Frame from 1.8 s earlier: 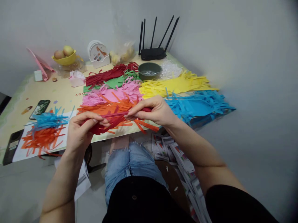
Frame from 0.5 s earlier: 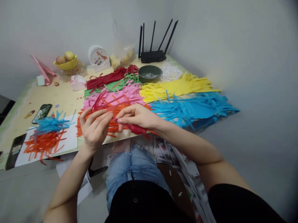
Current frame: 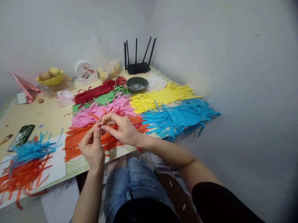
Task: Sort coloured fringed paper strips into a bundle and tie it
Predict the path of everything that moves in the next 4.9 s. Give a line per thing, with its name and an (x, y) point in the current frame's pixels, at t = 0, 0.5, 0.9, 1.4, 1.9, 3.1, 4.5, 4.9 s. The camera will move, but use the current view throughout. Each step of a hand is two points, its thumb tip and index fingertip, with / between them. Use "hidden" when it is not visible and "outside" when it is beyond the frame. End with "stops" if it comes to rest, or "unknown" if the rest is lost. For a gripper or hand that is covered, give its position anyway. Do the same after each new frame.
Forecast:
dark red fringed paper tassel: (104, 132) (93, 145) (98, 143) (97, 146) (107, 128) (105, 141) (105, 143) (103, 144)
small thin twist tie: hidden hidden hidden hidden (108, 102) (95, 136) (95, 143) (90, 141)
left hand: (100, 128)/(101, 124) (73, 123)/(75, 126) (84, 123)/(84, 125) (83, 124)/(84, 125) (101, 114)/(100, 113) (95, 137)/(96, 138) (95, 144)/(89, 144) (90, 143)/(87, 143)
right hand: (101, 130)/(100, 129) (131, 83)/(133, 83) (131, 88)/(133, 85) (130, 88)/(132, 85) (108, 104)/(109, 103) (95, 139)/(99, 134) (94, 144)/(94, 143) (87, 140)/(93, 141)

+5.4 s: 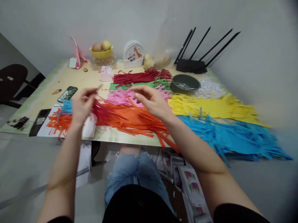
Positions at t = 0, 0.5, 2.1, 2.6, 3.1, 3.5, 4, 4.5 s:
dark red fringed paper tassel: (100, 111) (83, 102) (75, 100) stops
dark red fringed paper sheet: (140, 77) (140, 77) (133, 59) (75, 16) (125, 96) (130, 119) (122, 114) (149, 113)
left hand: (96, 94)/(95, 91) (98, 92)/(93, 95) (120, 55)/(120, 54) (66, 1)/outside (123, 88)/(124, 86) (126, 107)/(125, 105) (113, 114)/(114, 103) (137, 114)/(131, 118)
right hand: (134, 94)/(131, 93) (152, 75)/(151, 76) (142, 74)/(144, 72) unknown

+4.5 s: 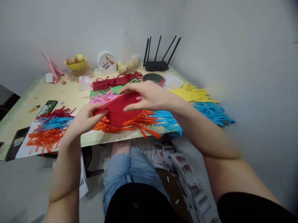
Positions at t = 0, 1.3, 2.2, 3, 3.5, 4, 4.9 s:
dark red fringed paper sheet: (119, 110) (117, 113) (121, 111) (123, 111) (122, 116) (123, 115) (124, 119)
left hand: (108, 112)/(106, 117) (107, 118)/(102, 111) (111, 113)/(109, 113) (111, 116)/(108, 110) (112, 117)/(108, 116) (111, 120)/(110, 124) (115, 119)/(115, 117)
right hand: (125, 106)/(124, 101) (133, 110)/(128, 109) (137, 108)/(133, 108) (133, 112)/(129, 102) (134, 114)/(132, 114) (136, 114)/(133, 118) (136, 115)/(132, 115)

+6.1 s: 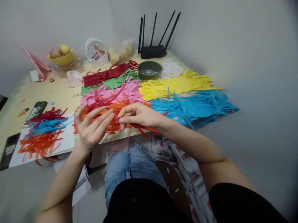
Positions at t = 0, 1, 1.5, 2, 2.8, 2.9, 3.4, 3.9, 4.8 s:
dark red fringed paper sheet: (116, 118) hidden hidden (101, 128) (112, 125) (111, 123) (110, 126) (112, 132) (112, 129)
small thin twist tie: hidden hidden hidden (147, 64) (106, 89) (95, 107) (91, 125) (96, 127) (98, 129)
right hand: (118, 123)/(118, 124) (144, 63)/(145, 65) (143, 72)/(146, 70) (148, 64)/(147, 65) (109, 93)/(109, 89) (101, 101)/(104, 99) (94, 127)/(93, 125) (96, 129)/(96, 128) (97, 135)/(98, 131)

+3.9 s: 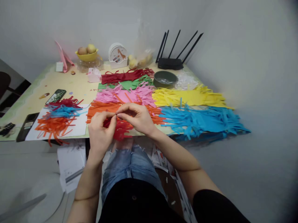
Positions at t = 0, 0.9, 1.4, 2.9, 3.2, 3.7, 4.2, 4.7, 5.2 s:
dark red fringed paper sheet: (120, 127) (121, 124) (120, 134) (67, 96) stops
pink fringed paper sheet: (124, 96) (124, 96) (124, 96) (128, 93) (128, 92) (121, 84) (63, 57) (120, 105) (124, 111)
left hand: (114, 117)/(115, 118) (119, 119)/(113, 117) (117, 124)/(111, 126) (128, 97)/(127, 97) (128, 97)/(128, 97) (107, 80)/(108, 80) (56, 57)/(52, 51) (113, 98)/(113, 99) (117, 106)/(116, 104)
right hand: (117, 116)/(117, 115) (118, 120)/(118, 118) (116, 118)/(114, 120) (137, 98)/(136, 99) (137, 95)/(136, 96) (126, 96)/(124, 93) (136, 87)/(134, 89) (117, 106)/(114, 92) (132, 100)/(127, 100)

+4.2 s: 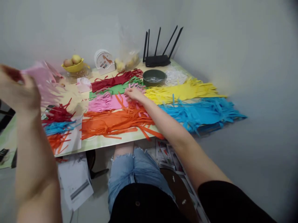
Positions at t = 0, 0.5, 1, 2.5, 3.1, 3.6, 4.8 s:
pink fringed paper sheet: (43, 81) (107, 118) (113, 123) (110, 123) (116, 118) stops
left hand: (37, 81)/(32, 75) (100, 113)/(100, 113) (105, 120)/(104, 117) (106, 133)/(108, 123) (102, 121)/(104, 118) (108, 122)/(101, 119) (110, 123)/(107, 122)
right hand: (125, 93)/(124, 95) (105, 119)/(101, 105) (119, 111)/(115, 112) (122, 115)/(123, 119) (134, 111)/(125, 113) (129, 115)/(126, 112) (129, 116)/(127, 114)

